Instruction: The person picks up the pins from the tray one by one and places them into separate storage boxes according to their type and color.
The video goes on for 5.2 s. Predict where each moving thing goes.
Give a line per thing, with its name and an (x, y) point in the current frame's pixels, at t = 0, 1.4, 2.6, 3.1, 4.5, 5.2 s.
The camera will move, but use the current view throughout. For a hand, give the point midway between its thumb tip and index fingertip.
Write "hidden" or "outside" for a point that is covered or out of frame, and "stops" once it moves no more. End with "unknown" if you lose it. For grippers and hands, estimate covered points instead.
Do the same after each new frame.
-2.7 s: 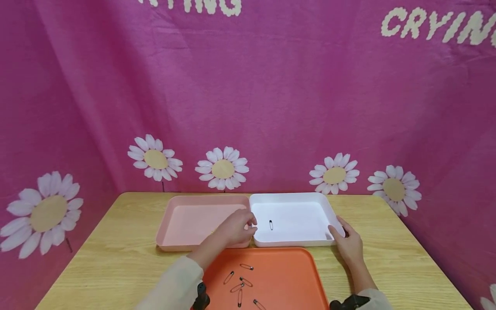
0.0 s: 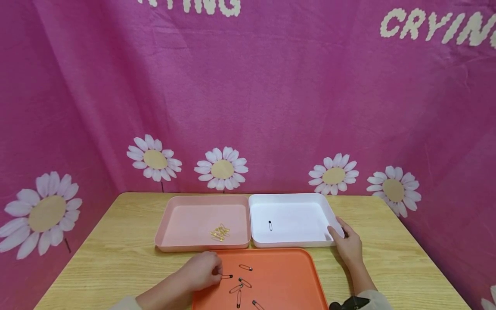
black safety pin: (226, 276) (233, 257) (256, 223) (265, 214) (275, 218) (277, 221)
left hand: (224, 272) (231, 253) (253, 222) (262, 214) (273, 219) (274, 221)

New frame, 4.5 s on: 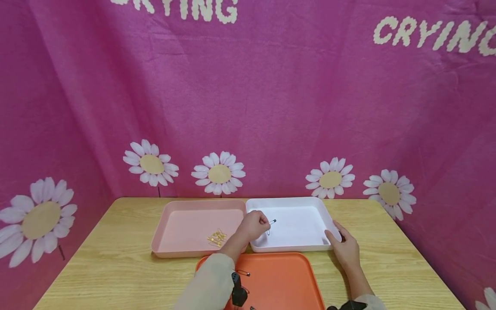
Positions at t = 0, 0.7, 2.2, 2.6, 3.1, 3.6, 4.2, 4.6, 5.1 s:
left hand: (271, 223) (272, 225) (263, 233) (254, 241) (240, 260) (233, 285) (233, 288) (231, 289) (232, 281)

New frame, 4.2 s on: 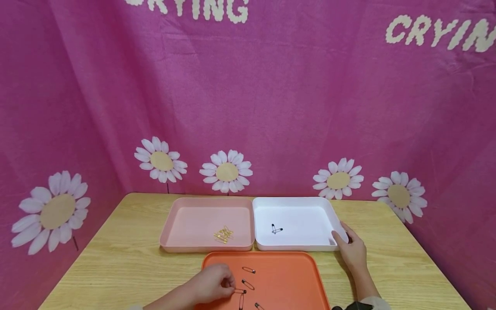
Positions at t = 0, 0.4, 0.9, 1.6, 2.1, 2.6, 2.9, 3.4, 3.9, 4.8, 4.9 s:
black safety pin: (239, 291) (240, 292) (241, 281) (250, 253) (261, 239) (265, 226) (267, 219) (270, 212) (277, 211) (280, 214) (279, 216)
left hand: (238, 285) (236, 285) (238, 278) (248, 252) (257, 239) (261, 228) (263, 221) (267, 215) (275, 215) (277, 217) (277, 218)

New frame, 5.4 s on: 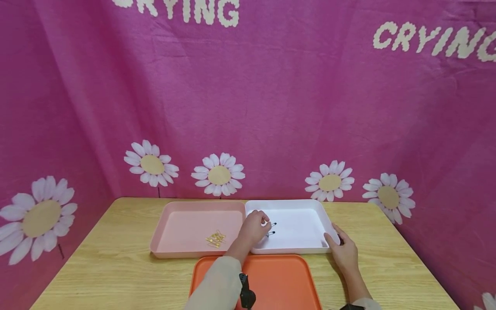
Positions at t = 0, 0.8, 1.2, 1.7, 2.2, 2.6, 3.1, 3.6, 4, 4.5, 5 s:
left hand: (272, 220) (269, 223) (262, 228) (251, 237) (242, 252) (239, 268) (239, 267) (240, 267) (240, 268) (244, 270) (244, 269)

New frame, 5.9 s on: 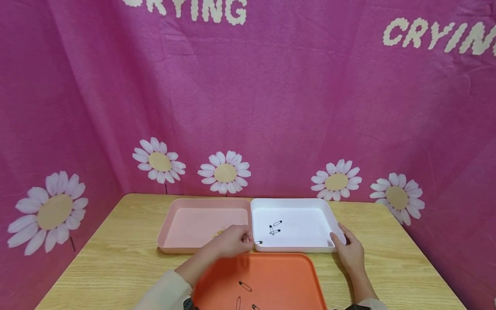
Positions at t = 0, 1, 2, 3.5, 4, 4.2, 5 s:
black safety pin: (257, 242) (264, 224) (270, 217) (278, 220) (275, 226) stops
left hand: (254, 240) (261, 224) (268, 216) (276, 219) (277, 217) (277, 216) (265, 229)

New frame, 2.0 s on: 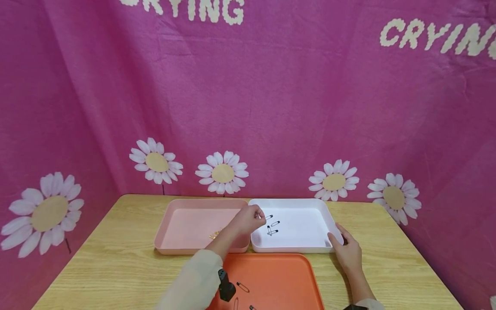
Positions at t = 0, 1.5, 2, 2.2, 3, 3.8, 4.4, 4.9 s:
black safety pin: (268, 217) (276, 221) (273, 226) stops
left hand: (266, 217) (274, 219) (275, 217) (275, 216) (263, 229) (246, 263) (242, 277) (240, 278)

